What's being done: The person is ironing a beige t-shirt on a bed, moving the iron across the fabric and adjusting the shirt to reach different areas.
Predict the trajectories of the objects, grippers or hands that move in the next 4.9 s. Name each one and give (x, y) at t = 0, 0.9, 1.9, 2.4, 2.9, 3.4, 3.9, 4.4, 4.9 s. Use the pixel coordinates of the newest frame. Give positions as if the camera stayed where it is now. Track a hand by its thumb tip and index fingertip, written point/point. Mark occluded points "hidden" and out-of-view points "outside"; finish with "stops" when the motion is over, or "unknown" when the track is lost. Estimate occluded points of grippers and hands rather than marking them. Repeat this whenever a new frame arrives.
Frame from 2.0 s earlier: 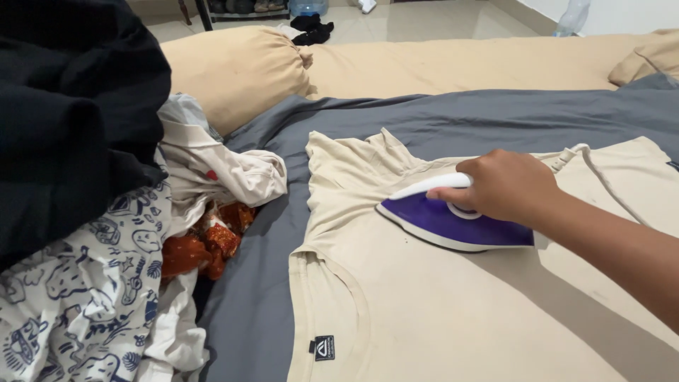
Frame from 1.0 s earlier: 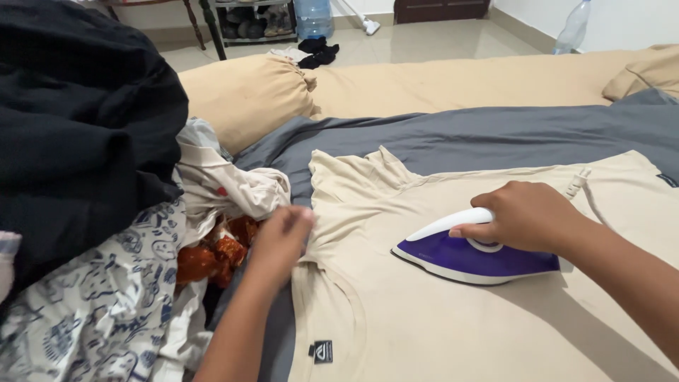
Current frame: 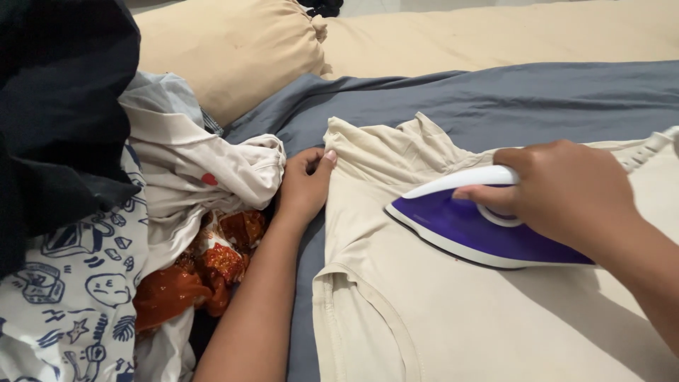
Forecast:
purple and white iron: (490, 225) (459, 218) (434, 226) (413, 227) (462, 248) (453, 261) (416, 256) (462, 273) (432, 274)
beige t-shirt: (515, 308) (569, 316) (549, 329) (565, 335) (561, 340) (561, 346) (569, 343) (571, 346) (565, 346)
left hand: (330, 156)/(335, 162) (339, 220)/(318, 225) (300, 316)/(313, 311) (311, 320)/(318, 317) (315, 322)/(338, 322) (322, 331)/(339, 333) (325, 328)/(340, 329) (321, 332)/(329, 335) (322, 336)/(326, 333)
right hand: (458, 196)/(518, 191) (433, 183)/(465, 164) (395, 202)/(434, 169) (373, 199)/(425, 184) (421, 217)/(458, 187) (413, 238)/(452, 196) (373, 230)/(422, 195) (428, 256)/(453, 207) (389, 257)/(431, 213)

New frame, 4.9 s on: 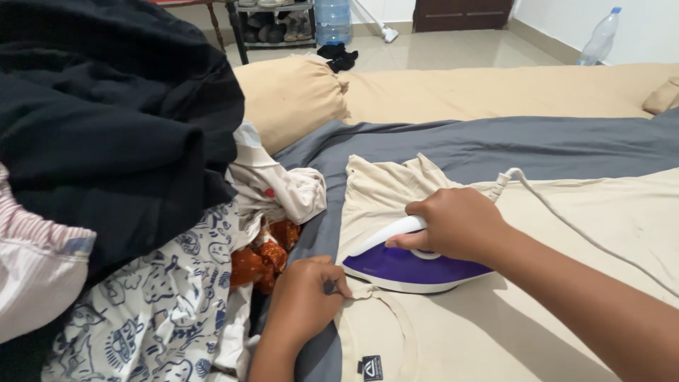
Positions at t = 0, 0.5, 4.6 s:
beige t-shirt: (509, 308) (521, 311) outside
left hand: (339, 304)/(343, 301) (337, 303)/(345, 302) (324, 334)/(322, 342)
right hand: (388, 247)/(419, 220) (384, 227)/(427, 223) unknown

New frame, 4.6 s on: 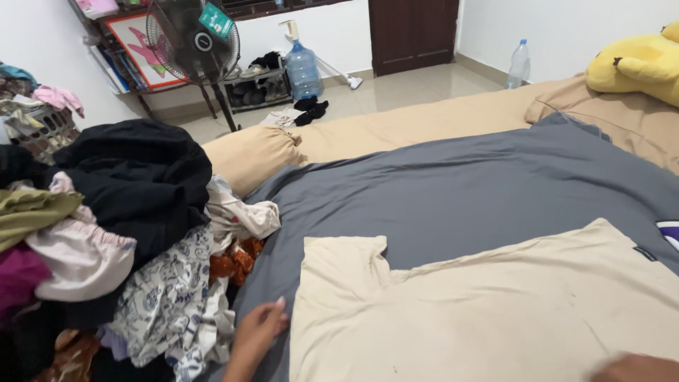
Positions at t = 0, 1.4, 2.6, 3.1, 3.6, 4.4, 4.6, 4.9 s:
purple and white iron: (671, 233) (671, 233) (671, 233) (607, 240) (537, 247) (339, 277) (332, 281) (329, 282)
beige t-shirt: (477, 329) (441, 329) (485, 322) (439, 333) stops
left hand: (280, 305)/(283, 314) (314, 237)/(309, 234) (280, 326)/(273, 310) (293, 345)/(288, 359) (307, 348)/(297, 358) (301, 358)/(301, 364) stops

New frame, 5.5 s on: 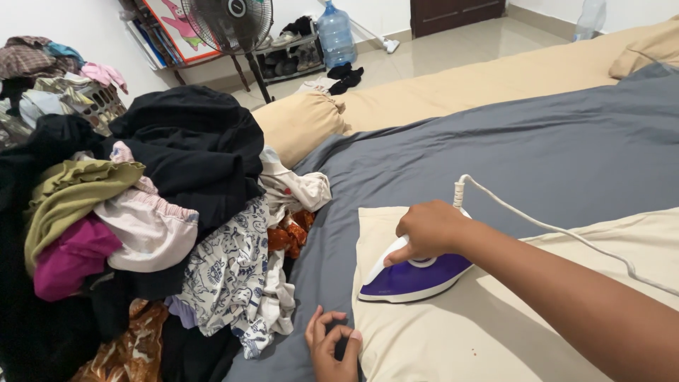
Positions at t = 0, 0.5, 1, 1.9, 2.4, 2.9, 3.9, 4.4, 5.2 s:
purple and white iron: (417, 271) (418, 272) (415, 270) (408, 259) (404, 247) (401, 226) (419, 255) (439, 218) (409, 218)
beige t-shirt: (507, 320) (507, 320) (507, 320) (507, 320) (507, 320) (507, 320) (507, 320) (507, 320) (472, 304)
left hand: (359, 339)/(357, 344) (359, 337)/(357, 343) (359, 336)/(358, 342) (359, 336)/(358, 341) (359, 339)/(358, 345) (359, 340)/(356, 346) (358, 339)/(355, 345) (335, 273)/(339, 276) (353, 198)/(354, 197)
right hand: (388, 265)/(406, 238) (387, 267)/(410, 240) (381, 265)/(412, 243) (372, 246)/(404, 226) (370, 227)/(407, 221) (370, 203)/(406, 204) (393, 250)/(415, 222) (407, 202)/(438, 195) (399, 215)/(422, 197)

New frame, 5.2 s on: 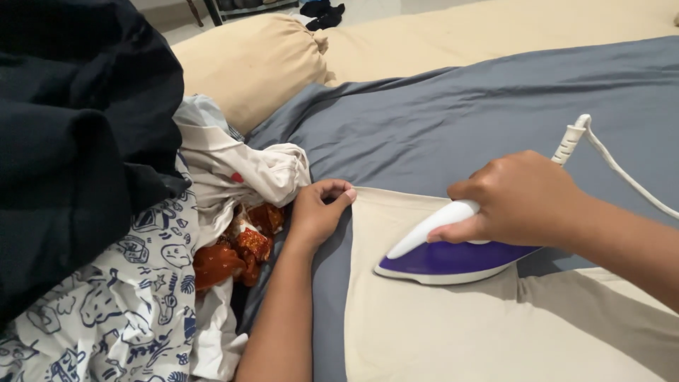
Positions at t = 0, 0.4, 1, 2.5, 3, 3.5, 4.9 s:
purple and white iron: (462, 251) (449, 247) (434, 270) (443, 189) (474, 135) (487, 235) (517, 226)
beige t-shirt: (509, 345) (515, 346) (517, 346) (520, 346) (520, 346) (525, 340) (521, 335)
left hand: (351, 196)/(352, 193) (352, 194)/(352, 193) (352, 192)/(352, 189) (320, 175)/(324, 180) (366, 198)/(353, 217) (353, 196)/(354, 208) (355, 196)/(355, 207)
right hand: (434, 238)/(468, 206) (410, 232)/(445, 199) (403, 266)/(430, 218) (395, 162)/(443, 143) (443, 91)/(494, 72) (466, 193)/(483, 188) (506, 191)/(544, 205)

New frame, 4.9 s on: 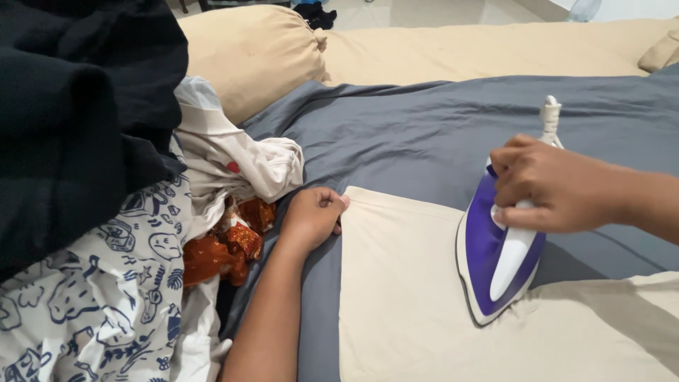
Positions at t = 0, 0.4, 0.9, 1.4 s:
purple and white iron: (503, 242) (496, 246) (494, 243) (497, 223)
right hand: (495, 207)/(529, 223) (498, 216)/(517, 227) (491, 213)/(511, 221) (491, 189)/(501, 190)

